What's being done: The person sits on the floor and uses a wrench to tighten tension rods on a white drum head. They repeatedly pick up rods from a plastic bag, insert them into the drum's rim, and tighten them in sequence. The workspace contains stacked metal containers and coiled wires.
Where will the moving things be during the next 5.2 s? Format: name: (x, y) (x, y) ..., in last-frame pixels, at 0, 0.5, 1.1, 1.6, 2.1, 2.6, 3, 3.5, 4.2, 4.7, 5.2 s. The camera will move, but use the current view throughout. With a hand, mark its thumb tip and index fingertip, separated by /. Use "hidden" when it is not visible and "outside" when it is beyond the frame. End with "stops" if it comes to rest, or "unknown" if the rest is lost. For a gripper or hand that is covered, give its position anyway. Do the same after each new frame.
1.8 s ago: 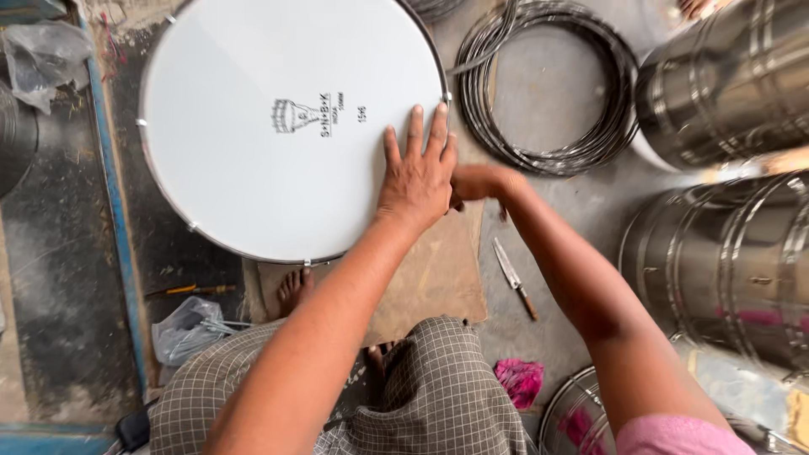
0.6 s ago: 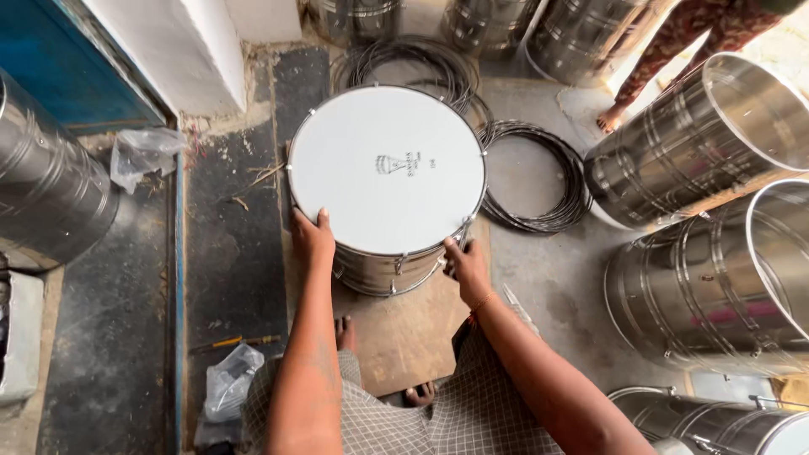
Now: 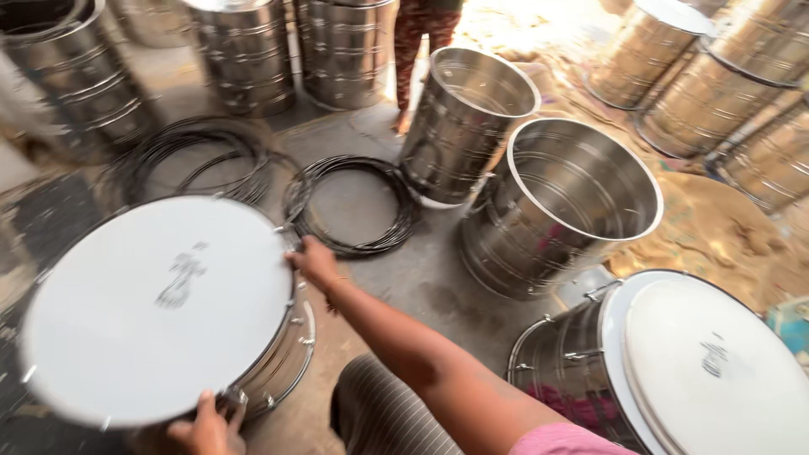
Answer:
steel drum with white head: (164, 313) (226, 278) (110, 328) (123, 336) (220, 330) (109, 344) (126, 328) (138, 319) (134, 325) stops
small metal wrench: (295, 244) (298, 299) (312, 379) (284, 384) (263, 346) (318, 371) (282, 390) (300, 328) (288, 381) (313, 337) (291, 380)
left hand: (212, 390)/(199, 393) (259, 298)/(205, 264) (299, 306)/(251, 273) (298, 299)/(262, 269) (274, 317)/(240, 293) (280, 306)/(252, 282) (286, 298)/(261, 274) stops
right hand: (285, 258)/(298, 251) (306, 309)/(305, 311) (314, 391)/(314, 386) (278, 390)/(280, 387) (269, 364)/(269, 364) (315, 382)/(318, 373) (277, 394)/(280, 385) (299, 342)/(303, 345) (283, 388)/(286, 387) (316, 344)/(321, 344) (285, 383)/(285, 385)

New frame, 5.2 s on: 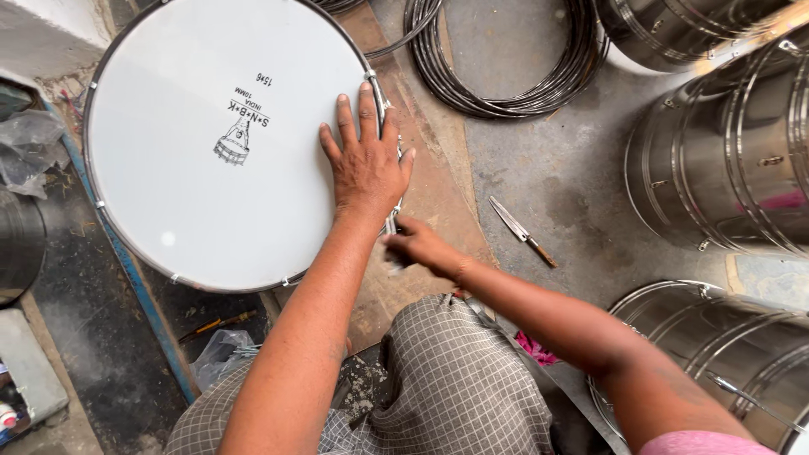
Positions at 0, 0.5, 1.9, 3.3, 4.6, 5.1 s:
steel drum with white head: (235, 139) (232, 142) (230, 143) (256, 163) hidden (324, 162)
small metal wrench: (393, 235) (425, 196) (393, 234) (395, 204) (390, 175) (390, 227)
left hand: (411, 150)/(389, 107) (411, 152)/(387, 108) (407, 149)/(384, 106) (270, 230)/(201, 219) unknown
right hand: (387, 238)/(386, 236) (429, 204)/(432, 206) (385, 234)/(385, 237) (380, 215)/(386, 195) (387, 194)/(391, 182) (385, 239)/(392, 237)

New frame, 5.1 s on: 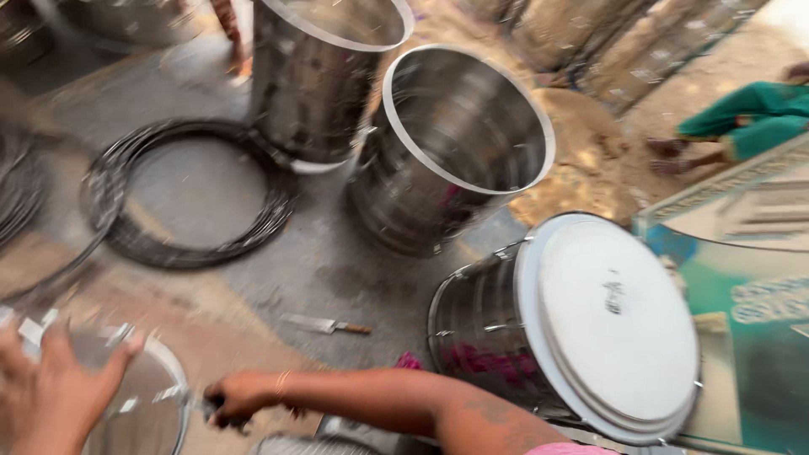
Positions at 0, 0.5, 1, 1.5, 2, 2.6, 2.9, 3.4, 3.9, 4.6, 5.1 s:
steel drum with white head: (76, 398) outside outside outside outside outside outside outside outside outside outside
small metal wrench: (212, 409) (201, 449) (207, 439) (208, 413) (214, 360) (195, 356) (212, 363) (205, 406) (215, 391) (220, 365) (224, 348)
left hand: (139, 343)/(53, 320) (159, 347)/(92, 326) (169, 338)/(110, 327) (166, 337)/(116, 335) (161, 338)/(111, 334) (161, 340)/(116, 336) (155, 342)/(110, 341) (150, 344)/(114, 348) (160, 339)/(102, 328) unknown
right hand: (213, 425)/(222, 417) outside (198, 442)/(200, 444) (209, 424)/(203, 424) (215, 363)/(225, 361) (197, 375)/(206, 375) (216, 363)/(224, 359) (203, 411)/(217, 411) (227, 395)/(229, 393) unknown

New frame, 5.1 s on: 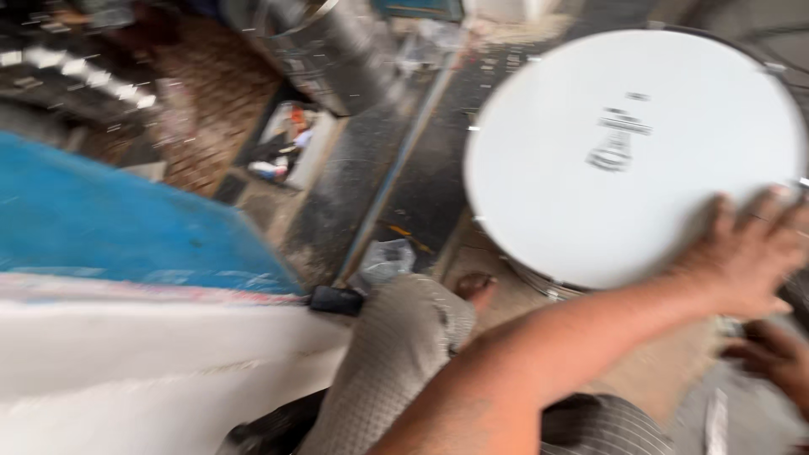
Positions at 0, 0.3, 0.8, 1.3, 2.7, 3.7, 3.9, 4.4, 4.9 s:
steel drum with white head: (636, 162) (611, 166) (634, 164) (628, 149) (618, 168) stops
small metal wrench: (733, 330) (648, 369) (704, 334) hidden (649, 359) hidden hidden (646, 374) (730, 359)
left hand: (782, 304)/(807, 223) (783, 321)/(792, 248) (797, 306)/(801, 243) (787, 293)/(803, 226) (751, 286)/(794, 269) (744, 305)/(775, 290) (743, 309)/(771, 289) (743, 309)/(755, 295) (755, 320)/(770, 296)
right hand: (739, 368)/(733, 357) (642, 371)/(645, 371) (708, 346)/(698, 335) unknown

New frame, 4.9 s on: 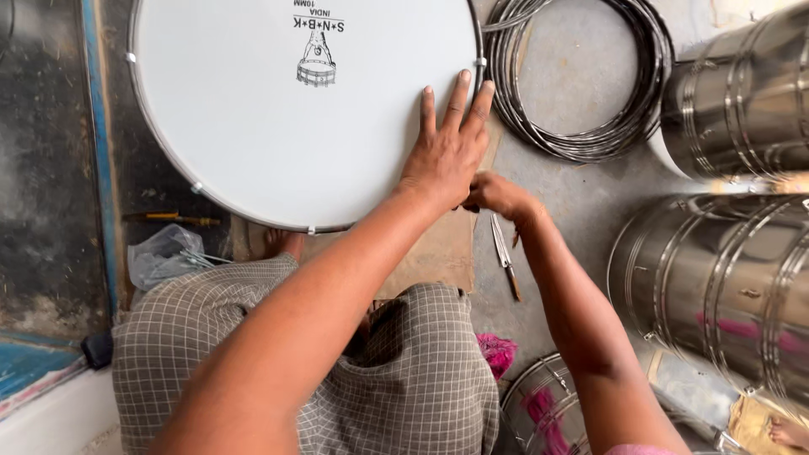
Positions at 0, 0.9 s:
steel drum with white head: (307, 63) (330, 85)
small metal wrench: (470, 198) (528, 234)
left hand: (467, 168)/(469, 143) (346, 212)/(288, 136)
right hand: (458, 207)/(454, 209) (518, 235)/(529, 237)

